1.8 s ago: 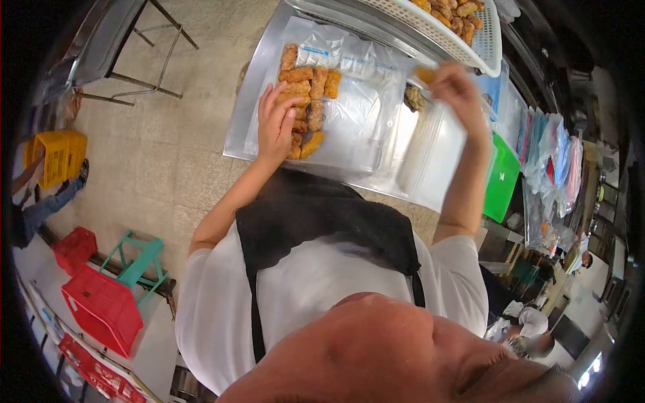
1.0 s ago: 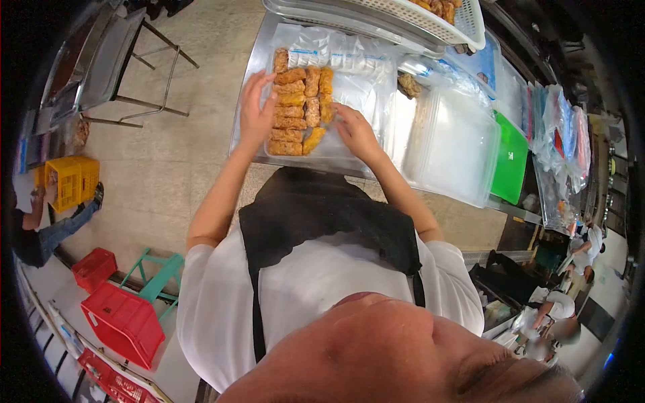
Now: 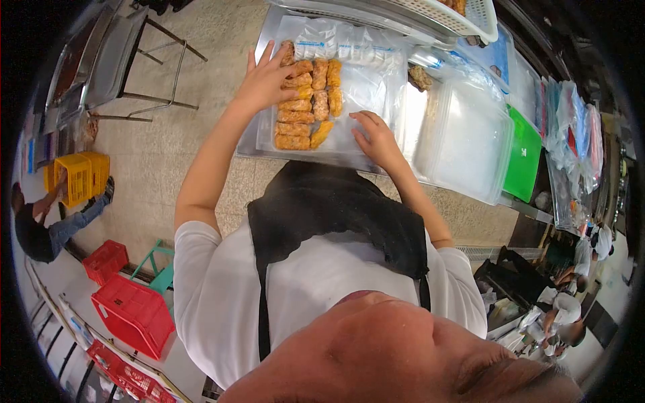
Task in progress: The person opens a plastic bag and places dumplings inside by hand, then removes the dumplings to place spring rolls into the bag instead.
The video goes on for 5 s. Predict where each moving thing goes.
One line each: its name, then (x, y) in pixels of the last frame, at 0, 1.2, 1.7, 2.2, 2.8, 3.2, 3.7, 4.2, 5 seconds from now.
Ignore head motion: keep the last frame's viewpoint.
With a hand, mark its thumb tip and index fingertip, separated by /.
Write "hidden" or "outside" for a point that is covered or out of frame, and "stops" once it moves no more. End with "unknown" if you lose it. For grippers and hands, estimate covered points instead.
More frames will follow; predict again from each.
orange-brown spring roll: hidden hidden hidden hidden outside (383, 63) (341, 127) (335, 131) (335, 131)
left hand: (292, 93)/(290, 75) (317, 132)/(317, 114) (326, 130)/(323, 113) (326, 129)/(324, 114) (324, 129)/(322, 113) (321, 132)/(325, 118) (335, 136)/(344, 116) (336, 135)/(342, 119) (318, 137)/(327, 128)
right hand: (355, 131)/(353, 116) (353, 132)/(352, 117) (340, 107)/(335, 87) outside outside/(432, 1) (383, 65)/(394, 47) (337, 132)/(341, 116) outside (349, 138)/(344, 128)

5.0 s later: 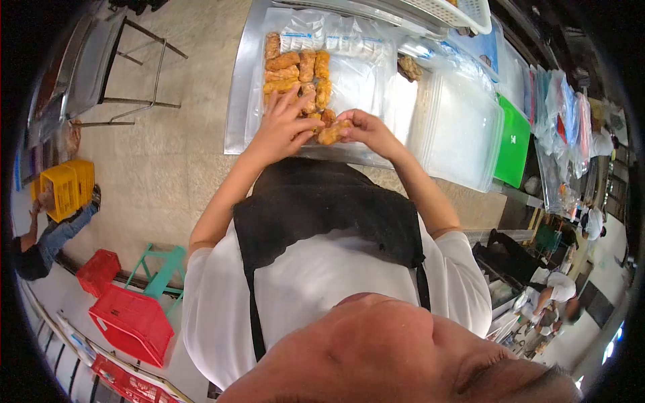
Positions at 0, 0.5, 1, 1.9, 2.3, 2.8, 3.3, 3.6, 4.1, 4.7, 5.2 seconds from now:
golden spring roll: (336, 131) (354, 95) (334, 64) stops
left hand: (309, 132)/(318, 123) (307, 117)/(312, 105) (308, 105)/(313, 89) (264, 89)/(261, 66) (262, 90)/(262, 68) (346, 74)/(358, 57) (417, 57)/(414, 54) (432, 63)/(432, 60) (427, 56)/(424, 48) (436, 58)/(434, 54) (443, 63)/(439, 61)
right hand: (340, 132)/(335, 122) (359, 98)/(353, 83) (337, 63)/(340, 48) (336, 72)/(336, 66) (391, 66)/(387, 55) (447, 57)/(455, 54) (458, 65)/(460, 62) (453, 63)/(459, 53) (447, 60)/(451, 60) (446, 67)/(450, 63) (451, 71)/(451, 67)

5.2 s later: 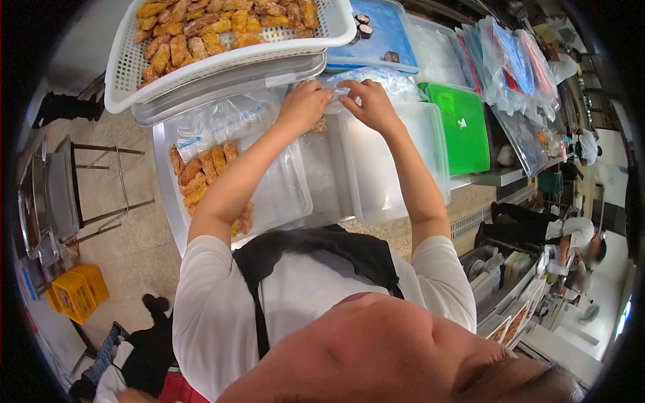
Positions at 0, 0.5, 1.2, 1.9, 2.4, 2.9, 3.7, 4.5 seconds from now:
clear plastic bag with blue print: hidden hidden (342, 92) (337, 96) (333, 100) (336, 95) (342, 87) (225, 159)
left hand: (331, 97)/(328, 95) (326, 94)/(321, 91) (331, 99)/(325, 96) (323, 98)/(320, 99) (330, 92)/(325, 98) (333, 86)/(329, 91) (341, 85)/(337, 85) (197, 117)/(205, 101)
right hand: (341, 102)/(342, 96) (340, 98)/(340, 93) (353, 102)/(352, 98) (353, 101)/(352, 97) (337, 102)/(340, 94) (340, 100)/(345, 91) (337, 96)/(342, 86) (284, 118)/(288, 59)

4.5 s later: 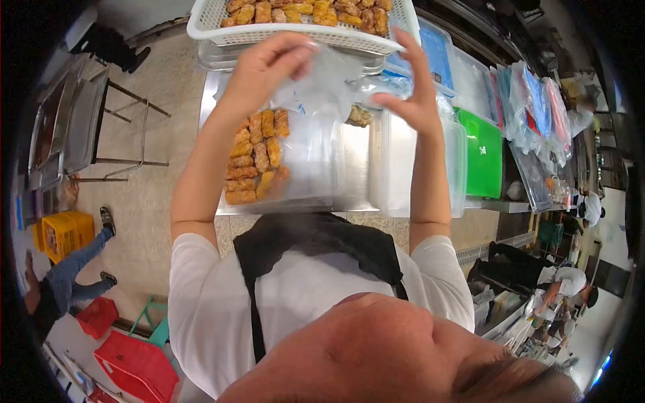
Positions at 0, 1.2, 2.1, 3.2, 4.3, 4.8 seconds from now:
clear plastic bag with blue print: (314, 99) (266, 163) (267, 150) (276, 152) (230, 172) (235, 168)
clear plastic tray of spring rolls: (279, 148) (279, 148) (279, 148) (279, 148) (225, 174) (230, 171)
left hand: (302, 57)/(311, 49) (234, 184)/(214, 158) (227, 143)/(222, 127) (226, 135)/(209, 118) (172, 213)/(173, 202) (177, 212)/(183, 196)
right hand: (375, 82)/(391, 43) (254, 83)/(244, 69) (267, 131)/(269, 104) (335, 170)/(346, 157) (284, 188)/(285, 184) (298, 195)/(296, 172)

